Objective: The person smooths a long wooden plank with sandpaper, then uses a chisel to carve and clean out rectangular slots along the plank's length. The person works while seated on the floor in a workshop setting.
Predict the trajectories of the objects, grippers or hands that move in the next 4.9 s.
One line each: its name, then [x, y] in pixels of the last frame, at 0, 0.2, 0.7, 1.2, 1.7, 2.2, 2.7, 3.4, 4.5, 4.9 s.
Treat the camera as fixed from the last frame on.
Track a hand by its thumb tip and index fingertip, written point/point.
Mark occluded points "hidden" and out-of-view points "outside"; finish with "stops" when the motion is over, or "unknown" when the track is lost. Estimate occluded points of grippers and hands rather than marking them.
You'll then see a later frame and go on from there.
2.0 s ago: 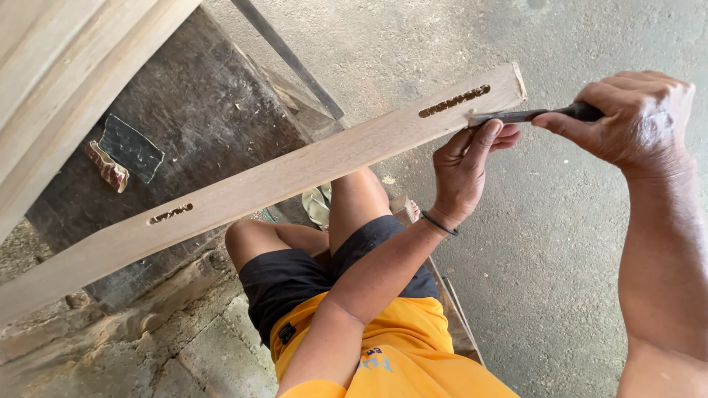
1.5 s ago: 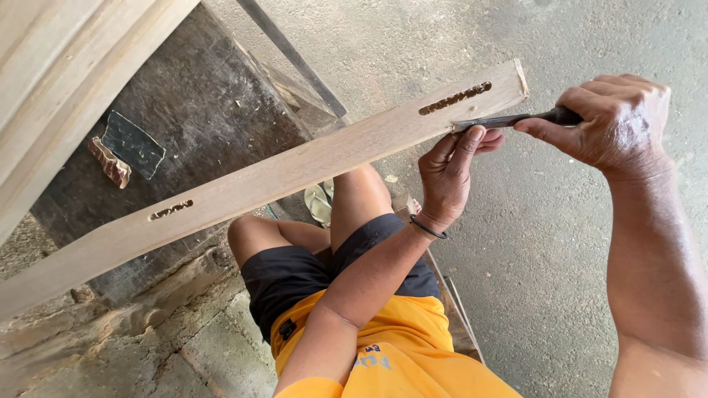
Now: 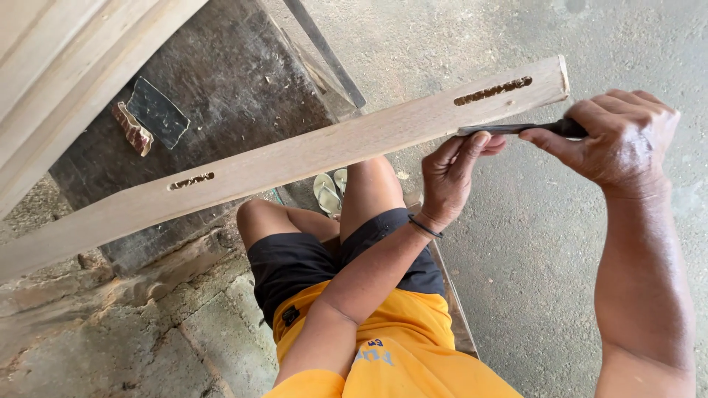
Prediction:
dark-handled chisel: [544, 128] [540, 127] [504, 131] [524, 125] [504, 129] [519, 133] [515, 132] [484, 133] [460, 131] [458, 128]
left hand: [483, 140]/[496, 138] [476, 141]/[488, 139] [436, 144]/[450, 142] [458, 137]/[467, 136] [442, 140]/[454, 139] [452, 140]/[463, 141] [444, 142]/[455, 142] [415, 147]/[427, 147] [392, 145]/[405, 142] [391, 141]/[401, 136]
right hand: [518, 131]/[580, 135] [510, 130]/[574, 132] [472, 136]/[530, 135] [495, 126]/[557, 132] [476, 135]/[528, 134] [519, 149]/[550, 136] [516, 146]/[559, 134] [487, 146]/[533, 134] [462, 143]/[507, 128] [465, 142]/[506, 125]

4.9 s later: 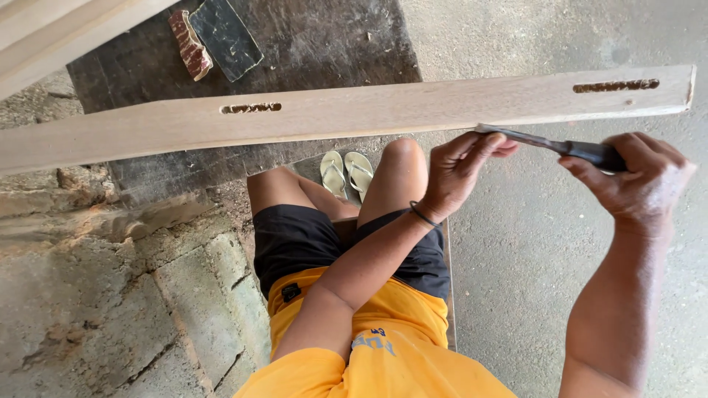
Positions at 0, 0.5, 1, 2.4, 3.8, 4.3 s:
dark-handled chisel: [566, 147] [536, 145] [501, 141] [663, 164] outside outside
left hand: [500, 142]/[508, 140] [469, 141]/[478, 140] [432, 140]/[444, 140] [619, 153]/[630, 144] [678, 129]/[679, 119] [669, 131]/[670, 121]
right hand: [558, 162]/[603, 156] [531, 159]/[577, 155] [499, 154]/[545, 154] [650, 177]/[687, 180] outside outside

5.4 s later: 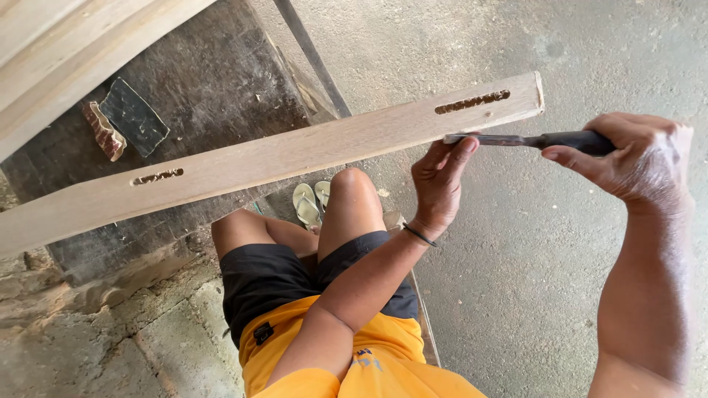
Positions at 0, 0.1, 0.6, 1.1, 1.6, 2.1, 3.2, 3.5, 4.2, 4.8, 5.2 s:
dark-handled chisel: [539, 142] [541, 142] [556, 139] [543, 136] [509, 140] [595, 133] [503, 141] [487, 145] [403, 159] [330, 174] [292, 148]
left hand: [473, 147]/[474, 140] [473, 145]/[476, 138] [488, 141]/[488, 138] [474, 141]/[475, 138] [444, 148]/[444, 139] [529, 131]/[526, 122] [435, 151]/[434, 144] [420, 154]/[421, 147] [341, 168]/[346, 170] [270, 181]/[286, 179] [206, 239]/[193, 226]
right hand: [545, 152]/[590, 147] [549, 152]/[595, 148] [566, 147]/[613, 155] [553, 144]/[603, 150] [515, 147]/[559, 142] [605, 140]/[642, 148] [511, 149]/[554, 139] [493, 154]/[537, 145] [405, 165]/[454, 162] [332, 180]/[377, 179] [289, 171]/[333, 154]

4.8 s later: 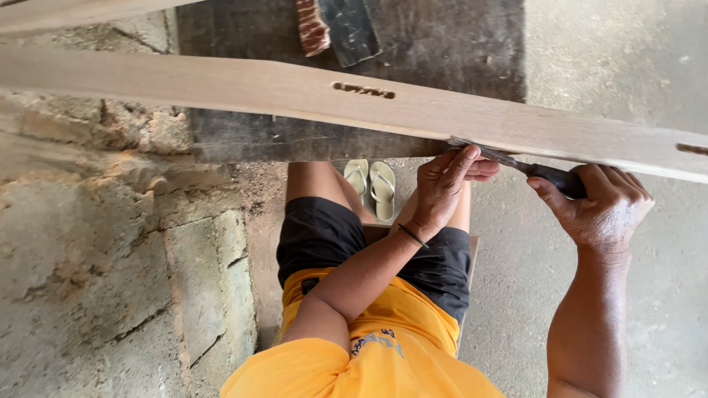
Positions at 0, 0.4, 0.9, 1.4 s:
dark-handled chisel: [531, 170] [507, 130] [428, 38] [385, 38]
folded reddish sandpaper: [313, 27] [313, 27] [313, 27] [324, 51]
left hand: [473, 151]/[483, 156] [411, 182]/[408, 164] [295, 127]/[266, 59] [290, 128]/[277, 62]
right hand: [528, 176]/[575, 193] [515, 151]/[557, 153] [434, 22]/[382, 17] [315, 53]/[320, 41]

